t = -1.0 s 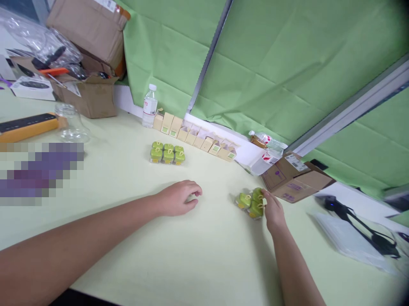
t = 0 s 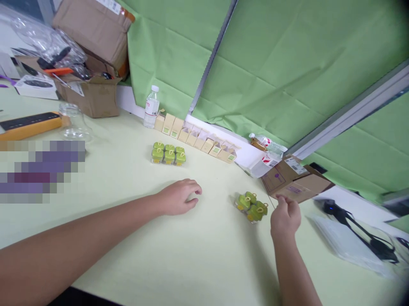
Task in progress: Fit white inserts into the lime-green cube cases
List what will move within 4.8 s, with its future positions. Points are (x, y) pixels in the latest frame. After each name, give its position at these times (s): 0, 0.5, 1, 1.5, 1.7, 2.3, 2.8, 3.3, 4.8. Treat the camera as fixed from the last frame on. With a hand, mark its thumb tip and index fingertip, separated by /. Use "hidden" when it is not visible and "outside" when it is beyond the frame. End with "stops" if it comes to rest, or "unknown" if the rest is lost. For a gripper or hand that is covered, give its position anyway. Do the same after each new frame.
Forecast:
lime-green case lid: (169, 156) (169, 156) (169, 156) (196, 194) (201, 200) (199, 176) (203, 194) (194, 195) (196, 191)
clear plastic case base: (169, 162) (177, 173) (187, 186) (198, 201) (198, 198) (197, 191) (203, 184) stops
left hand: (196, 200)/(201, 197) (178, 170)/(182, 156) (176, 167)/(176, 157) (193, 187)/(199, 191) (199, 195)/(206, 201) (195, 172)/(199, 170) (200, 186)/(201, 188) (194, 201)/(203, 193) (203, 198)/(205, 194)
right hand: (281, 198)/(277, 196) (221, 203)/(217, 201) (213, 206)/(207, 207) (193, 203)/(198, 197) (195, 206)/(197, 199) (200, 198)/(203, 187) (197, 197)/(199, 188) (195, 207)/(191, 190) (198, 199)/(198, 188)

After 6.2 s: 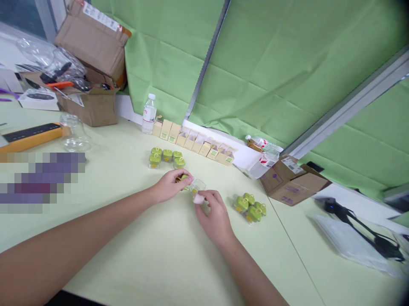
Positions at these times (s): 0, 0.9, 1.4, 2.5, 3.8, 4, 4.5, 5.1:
lime-green case lid: (184, 178) (188, 202) (194, 201) (188, 194) (190, 198) (191, 200) stops
left hand: (194, 178)/(192, 181) (198, 195)/(205, 189) (206, 200)/(210, 192) (199, 183)/(198, 190) (197, 201)/(199, 202) (195, 201)/(198, 203) (195, 200)/(198, 202) (197, 200)/(194, 201)
right hand: (201, 205)/(196, 195) (198, 203)/(192, 197) (194, 206)/(190, 198) (207, 199)/(207, 204) (200, 201)/(201, 195) (203, 202)/(202, 202) (202, 203)/(200, 203) (206, 204)/(200, 202)

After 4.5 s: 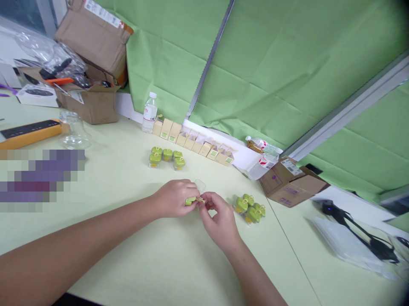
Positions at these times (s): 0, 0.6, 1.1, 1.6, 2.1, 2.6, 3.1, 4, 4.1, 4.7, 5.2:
lime-green case lid: (190, 201) (190, 202) (190, 204) (190, 205) (189, 203) (189, 197) (187, 194) (192, 207) (192, 207) (209, 195) (204, 196)
left hand: (195, 201)/(198, 203) (197, 201)/(194, 202) (195, 203)/(192, 204) (195, 203)/(192, 204) (195, 201)/(195, 204) (197, 199)/(200, 197) (197, 179)/(201, 180) (202, 203)/(211, 196) (203, 203)/(211, 197) (204, 195)/(205, 195) (195, 197)/(199, 198)
right hand: (202, 203)/(200, 203) (206, 205)/(200, 203) (204, 205)/(199, 207) (203, 205)/(198, 205) (203, 204)/(197, 202) (207, 202)/(201, 199) (204, 206)/(199, 202) (199, 209)/(196, 218) (199, 210)/(196, 219) (212, 200)/(208, 200) (207, 202)/(200, 201)

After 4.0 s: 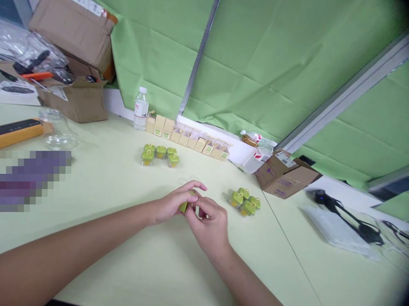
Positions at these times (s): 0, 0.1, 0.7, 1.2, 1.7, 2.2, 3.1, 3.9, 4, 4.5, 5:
lime-green case lid: (186, 203) (186, 203) (203, 191) (198, 192) (196, 191) (197, 189) (199, 194) (200, 196) (199, 197) (196, 194) (183, 179)
left hand: (196, 199)/(205, 191) (197, 199)/(206, 192) (198, 191)/(199, 191) (189, 194)/(193, 194) (188, 189)/(189, 187) (195, 189)/(193, 189) (194, 192)/(195, 192) (193, 191)/(196, 193) (195, 193)/(197, 193) (195, 201)/(205, 184) (186, 184)/(191, 170)
right hand: (193, 205)/(190, 214) (193, 206)/(190, 215) (206, 196)/(202, 196) (201, 197)/(194, 197) (198, 197)/(193, 191) (200, 197)/(199, 189) (200, 192)/(201, 192) (198, 193)/(200, 196) (198, 193)/(201, 196) (203, 189)/(202, 193) (193, 206)/(193, 200)

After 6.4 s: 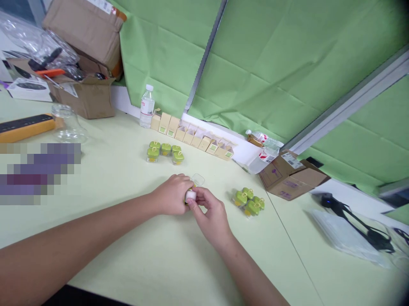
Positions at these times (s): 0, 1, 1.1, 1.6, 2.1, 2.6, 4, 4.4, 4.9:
lime-green case lid: (189, 195) (191, 196) (192, 196) (192, 195) (191, 193) (192, 194) (208, 183) (202, 186) (199, 190)
clear plastic case base: (198, 181) (198, 181) (198, 181) (198, 181) hidden hidden (197, 186) (194, 189) (195, 195)
left hand: (188, 202)/(189, 198) (190, 206)/(197, 195) (193, 205)/(199, 194) (202, 205)/(201, 194) (198, 199)/(199, 192) (202, 203)/(200, 194) (197, 194)/(200, 169) (200, 199)/(202, 178) (197, 200)/(202, 183)
right hand: (190, 200)/(189, 191) (189, 206)/(195, 192) (189, 203)/(198, 191) (197, 195)/(198, 192) (205, 190)/(200, 188) (198, 196)/(199, 187) (216, 181)/(213, 180) (209, 182)/(206, 182) (202, 187)/(199, 186)

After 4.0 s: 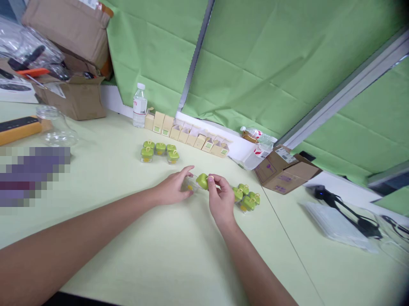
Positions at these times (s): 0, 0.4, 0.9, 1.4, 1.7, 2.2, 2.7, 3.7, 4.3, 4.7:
lime-green case lid: (203, 181) (196, 184) (194, 188) (209, 193) (224, 181) (233, 180) (232, 181) hidden (232, 181) (232, 181)
clear plastic case base: (192, 184) (189, 187) (190, 193) (209, 200) (224, 189) (231, 187) (230, 187) hidden (228, 186) (228, 186)
lime-green cube case: (173, 156) (173, 156) (173, 156) (173, 156) (173, 156) (173, 156) (173, 156) (173, 156) (190, 186) (194, 184)
left hand: (193, 192)/(195, 167) (195, 197)/(197, 176) (193, 198)/(197, 181) (183, 182)/(184, 180) (183, 184)/(185, 182) (183, 186)/(187, 183) (184, 187)/(188, 185) (173, 169)/(177, 159) (183, 188)/(196, 181) (190, 184)/(197, 176)
right hand: (211, 178)/(207, 178) (204, 180)/(201, 180) (197, 185)/(194, 184) (214, 187)/(213, 192) (230, 178)/(228, 178) (240, 179)/(238, 180) (237, 179)/(234, 179) (223, 180)/(218, 176) (191, 193)/(198, 175) (188, 197)/(196, 178)

